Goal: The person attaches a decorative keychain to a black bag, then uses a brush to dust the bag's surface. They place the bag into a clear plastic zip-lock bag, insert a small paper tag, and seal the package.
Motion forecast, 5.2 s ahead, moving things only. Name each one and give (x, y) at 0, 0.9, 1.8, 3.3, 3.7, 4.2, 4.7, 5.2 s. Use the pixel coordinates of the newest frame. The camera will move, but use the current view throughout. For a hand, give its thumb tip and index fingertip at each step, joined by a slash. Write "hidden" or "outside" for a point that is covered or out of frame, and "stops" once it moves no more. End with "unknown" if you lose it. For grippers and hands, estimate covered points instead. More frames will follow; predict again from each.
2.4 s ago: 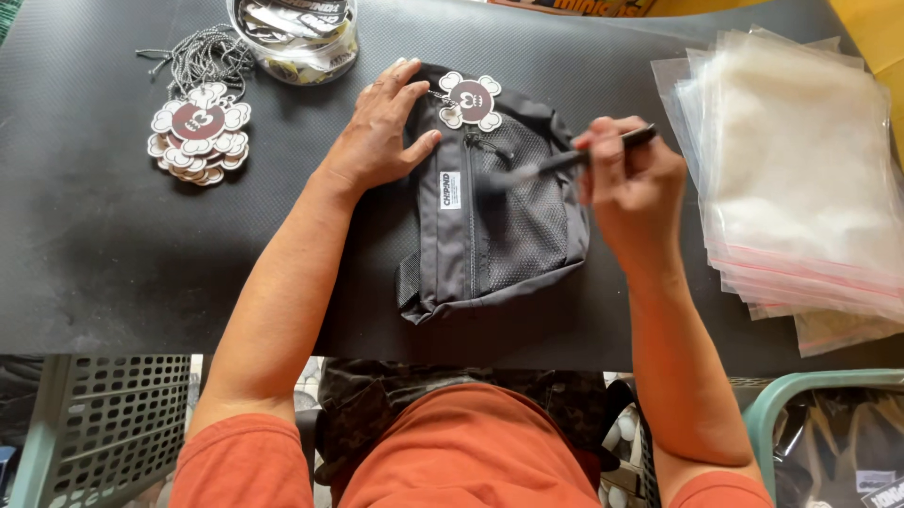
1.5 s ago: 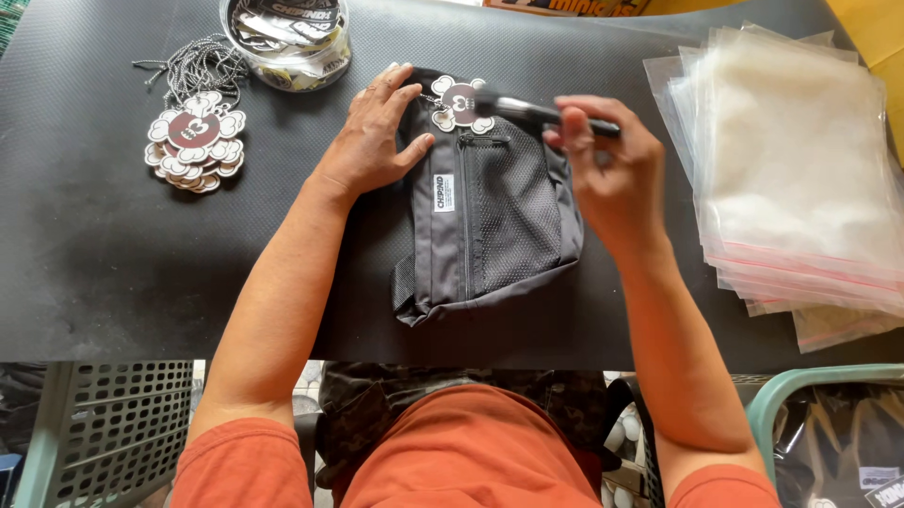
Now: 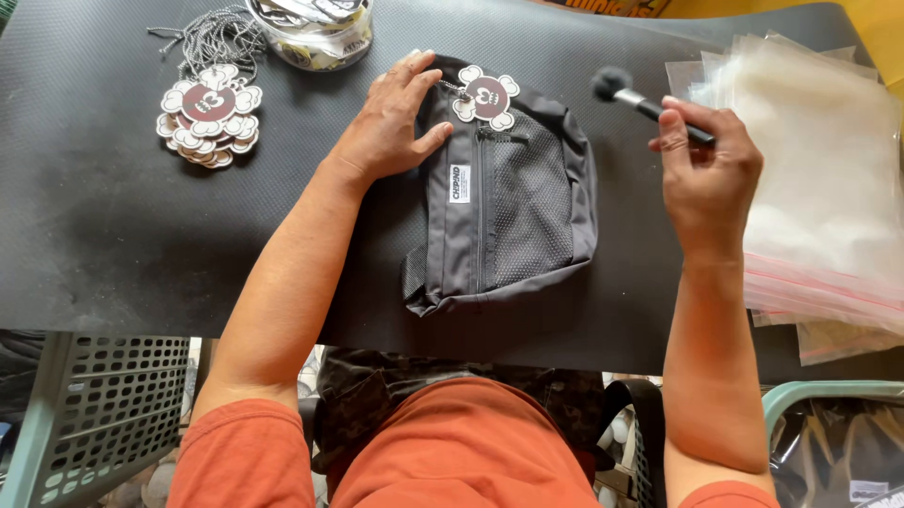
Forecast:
black pouch bag with skull keychain: (503, 193) (503, 193) (503, 193) (503, 193) (503, 193) (520, 244) (530, 263) (530, 263)
black makeup brush: (654, 110) (686, 162) stops
clear zip-lock bag: (819, 169) (819, 169) (832, 173) (609, 66) (543, 48) (521, 44) (513, 39) (534, 33)
left hand: (449, 131)/(440, 73) (456, 137)/(449, 81) (464, 144)/(459, 93) (536, 127)/(535, 127) (467, 76)/(455, 68) (444, 78)/(450, 65) (442, 93)/(437, 90) (467, 75)/(449, 73)
right hand: (667, 113)/(667, 102) (730, 181)/(765, 170) (773, 187)/(774, 199) (509, 68)/(517, 76) (591, 109)/(598, 112) (609, 225)/(610, 193) (595, 130)/(583, 89) (583, 103)/(587, 99)

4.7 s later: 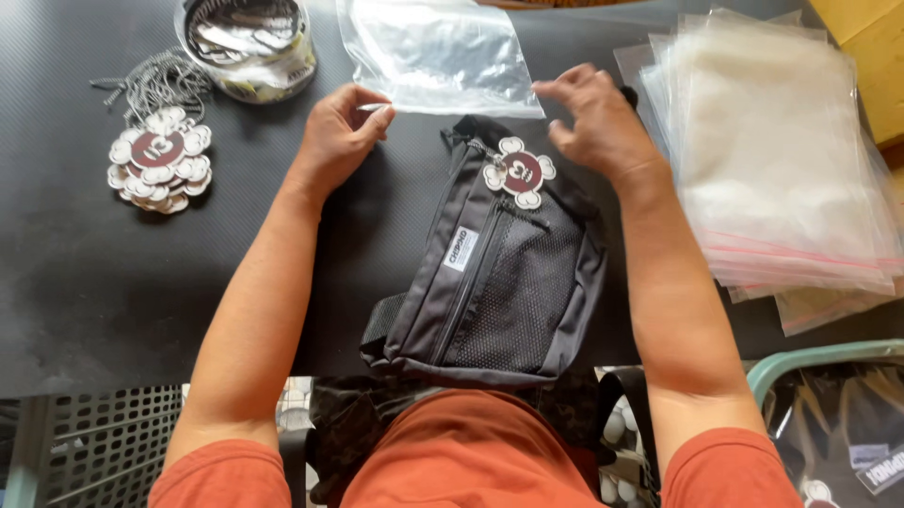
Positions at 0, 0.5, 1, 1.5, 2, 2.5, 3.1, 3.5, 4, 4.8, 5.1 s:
clear zip-lock bag: (441, 54) (460, 49) (462, 51) (462, 53) (463, 55) (463, 58) (481, 63) stops
left hand: (392, 110)/(387, 108) (413, 90)/(398, 90) (462, 109)/(432, 114) (432, 101)/(421, 107) (429, 96)/(434, 95) (426, 87)/(428, 83) (444, 116)/(421, 86) (441, 131)/(430, 97) (442, 117)/(431, 113) (431, 122)/(442, 112) (434, 131)/(447, 115)
right hand: (551, 128)/(534, 89) (536, 102)/(539, 98) (538, 98)/(545, 101) (544, 101)/(540, 99) (556, 107)/(542, 101) (531, 105)/(543, 64) (554, 113)/(569, 90) (542, 124)/(576, 92) (543, 176)/(566, 171) (569, 174)/(573, 161) (565, 171)/(566, 155)

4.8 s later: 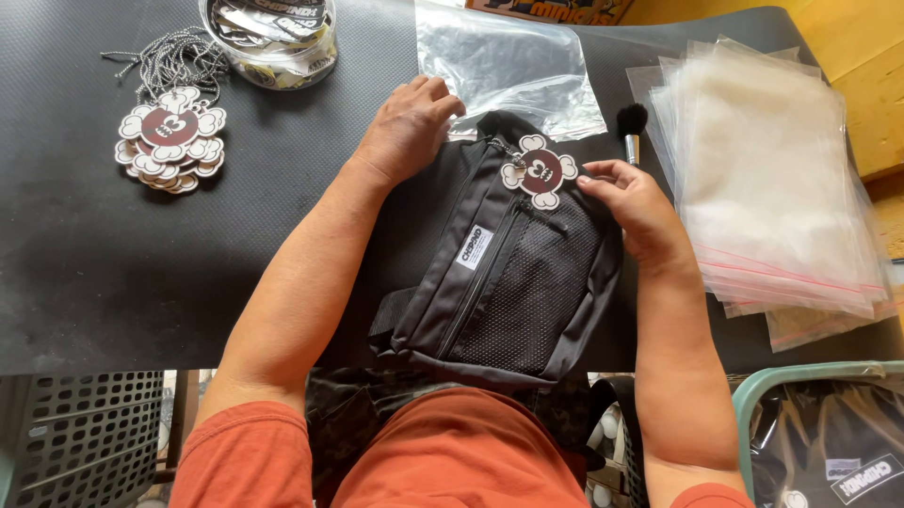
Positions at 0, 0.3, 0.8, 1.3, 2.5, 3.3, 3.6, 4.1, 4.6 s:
black pouch bag with skull keychain: (517, 264) (510, 260) (498, 259) (489, 246) (484, 205) (486, 193) (486, 181) (493, 171) (493, 163)
clear zip-lock bag: (506, 71) (509, 70) (507, 68) (508, 76) (503, 75) (485, 96) (487, 94) (494, 112) (498, 114)
left hand: (447, 123)/(459, 113) (448, 132)/(463, 117) (443, 119)/(461, 111) (457, 119)/(477, 121) (442, 124)/(457, 124) (424, 180)/(441, 180) (421, 175)/(416, 180) (431, 200)/(418, 214) (421, 209)/(419, 223)
right hand: (579, 183)/(584, 171) (576, 180)/(577, 165) (567, 178)/(570, 165) (552, 161)/(557, 157) (510, 317)/(506, 262) (534, 292)/(528, 276) (538, 271)/(536, 255) (536, 275)/(533, 265) (557, 238)/(562, 230)

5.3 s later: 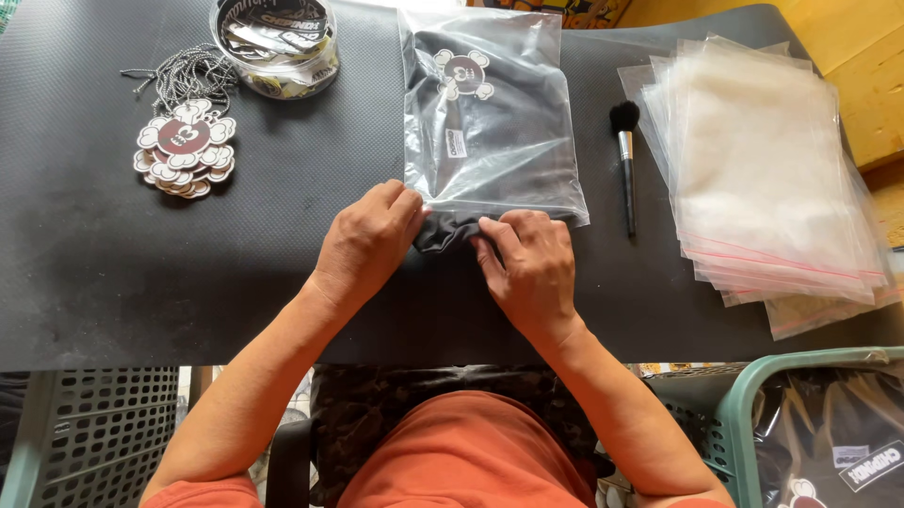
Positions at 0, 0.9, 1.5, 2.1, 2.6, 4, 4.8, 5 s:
black pouch bag with skull keychain: (490, 141) (490, 128) (485, 119) (484, 116) (489, 128) stops
left hand: (417, 205)/(408, 213) (425, 202)/(421, 205) (420, 202)/(419, 210) (429, 220)/(438, 199) (434, 220)/(434, 218) (444, 201)/(432, 212) (436, 209)/(429, 219) (426, 211)/(422, 219)
right hand: (476, 235)/(482, 224) (451, 248)/(464, 195) (438, 207)/(478, 197) (515, 217)/(524, 178) (536, 212)/(539, 190) (510, 239)/(504, 195) (462, 242)/(475, 207) (461, 221)/(478, 204)

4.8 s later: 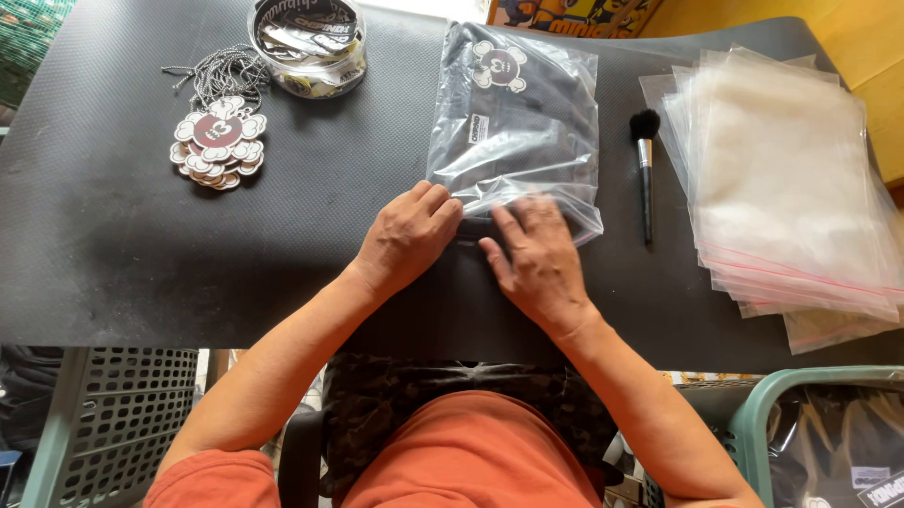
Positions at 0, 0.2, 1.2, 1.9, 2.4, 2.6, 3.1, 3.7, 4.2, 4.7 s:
left hand: (454, 209)/(448, 219) (445, 211)/(441, 218) (436, 217)/(438, 228) (448, 251)/(457, 227) (474, 240)/(470, 247) (476, 241)/(469, 251) (475, 243)/(467, 249) (496, 236)/(483, 214) (425, 143)/(422, 144) (428, 163)/(423, 166)
right hand: (479, 242)/(493, 208) (479, 222)/(496, 205) (575, 241)/(576, 222) (587, 254)/(586, 234) (550, 254)/(542, 247) (551, 255)/(545, 249) (550, 254)/(545, 249) (532, 243)/(535, 228) (395, 62)/(390, 55) (350, 37)/(329, 43)

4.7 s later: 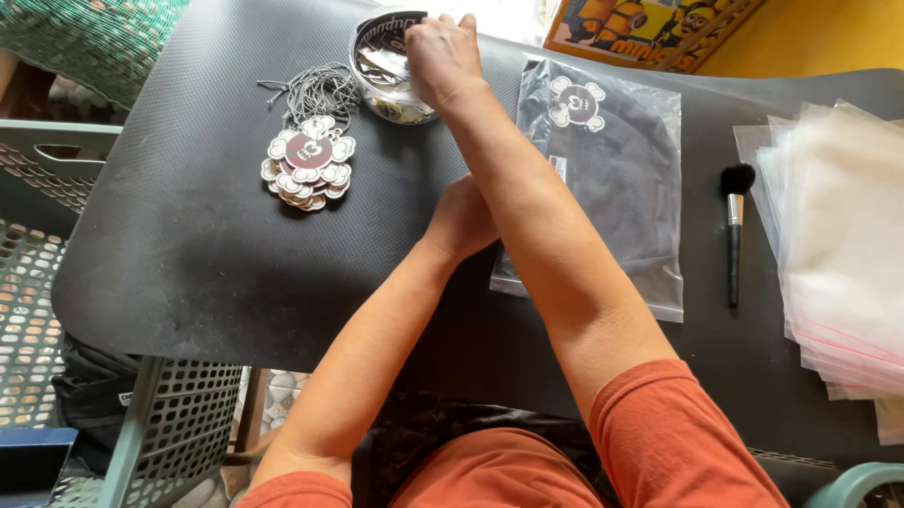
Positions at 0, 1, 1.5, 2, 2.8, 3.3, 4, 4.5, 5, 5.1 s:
clear zip-lock bag: (596, 186) (596, 186) (600, 191) (615, 197) (610, 194) (599, 192) (600, 190) (598, 192) (591, 189) (590, 188)
small black-and-white logo paper tag: hidden (450, 22) (689, 207) (600, 270) (609, 198) stops
left hand: (507, 197)/(500, 199) (523, 198)/(524, 189) (569, 298)/(561, 276) (597, 235)/(586, 243) (552, 281)/(565, 267) (528, 278)/(524, 284) (497, 280)/(500, 247) (492, 280)/(499, 254) (526, 288)/(537, 265) (581, 318)/(595, 304)
right hand: (437, 58)/(415, 63) (468, 33)/(485, 45) (689, 212)/(700, 192) (616, 308)/(597, 284) (567, 341)/(580, 301) (645, 308)/(658, 282) (680, 308)/(688, 273) (676, 311)/(679, 294) (671, 311)/(675, 302) (671, 311)/(674, 302)

